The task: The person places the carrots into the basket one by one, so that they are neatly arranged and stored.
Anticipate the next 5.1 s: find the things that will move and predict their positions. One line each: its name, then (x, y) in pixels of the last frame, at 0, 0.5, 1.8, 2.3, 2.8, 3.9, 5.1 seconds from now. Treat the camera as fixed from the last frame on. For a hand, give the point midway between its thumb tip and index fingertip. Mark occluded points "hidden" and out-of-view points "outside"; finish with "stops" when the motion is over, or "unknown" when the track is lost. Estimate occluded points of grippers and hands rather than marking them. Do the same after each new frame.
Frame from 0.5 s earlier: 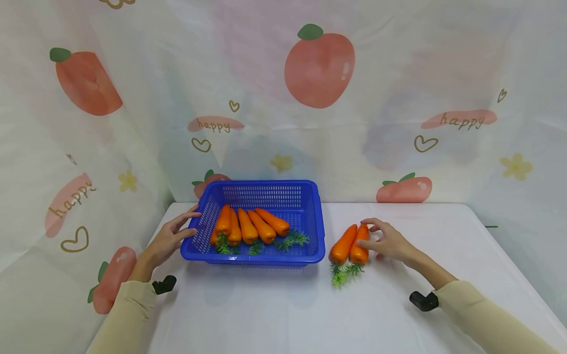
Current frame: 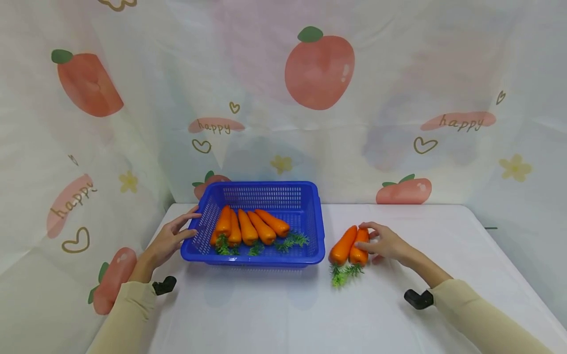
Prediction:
orange carrot with green leaves: (360, 247) (363, 248) (371, 241) (379, 223) (376, 220) (297, 198) (243, 218)
right hand: (367, 236) (366, 238) (371, 233) (380, 216) (377, 213) (297, 191) (243, 210)

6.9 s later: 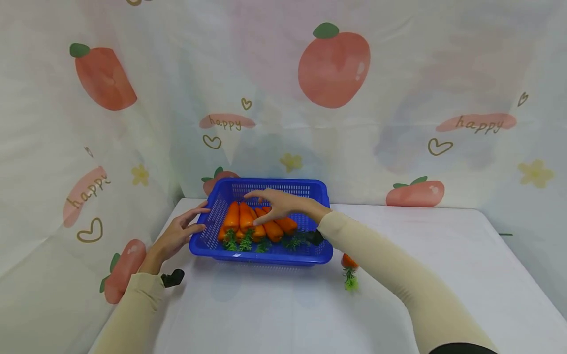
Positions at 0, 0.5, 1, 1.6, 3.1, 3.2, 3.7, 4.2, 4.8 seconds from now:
orange carrot with green leaves: (350, 259) (350, 259) (350, 259) (350, 259) (350, 259) (350, 259) (356, 249) stops
right hand: (259, 210) (292, 204) (323, 208) (343, 212) (365, 226) (364, 229) (360, 237) stops

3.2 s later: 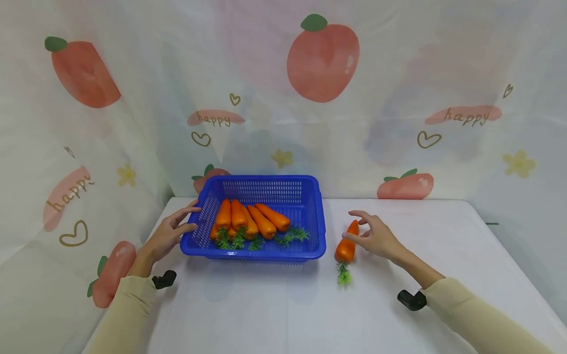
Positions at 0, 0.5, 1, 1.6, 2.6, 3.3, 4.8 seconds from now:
orange carrot with green leaves: (347, 244) (347, 244) (347, 245) (350, 246) (361, 218) (355, 204) (262, 205)
right hand: (356, 223) (352, 232) (353, 234) (354, 235) (366, 209) (359, 196) (263, 199)

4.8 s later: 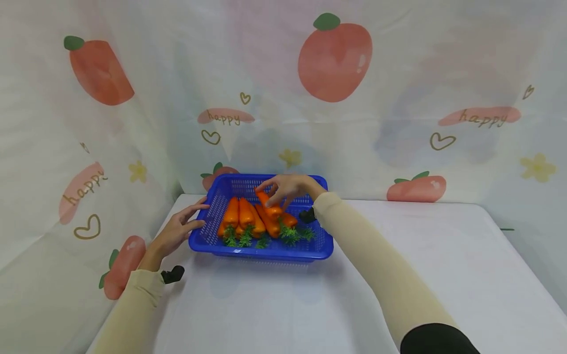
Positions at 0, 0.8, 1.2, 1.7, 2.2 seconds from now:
orange carrot with green leaves: (270, 205) (263, 214) stops
left hand: (218, 213) (219, 213) (218, 213) (218, 213) (215, 201)
right hand: (270, 198) (263, 207) (262, 207) (262, 207) (266, 196)

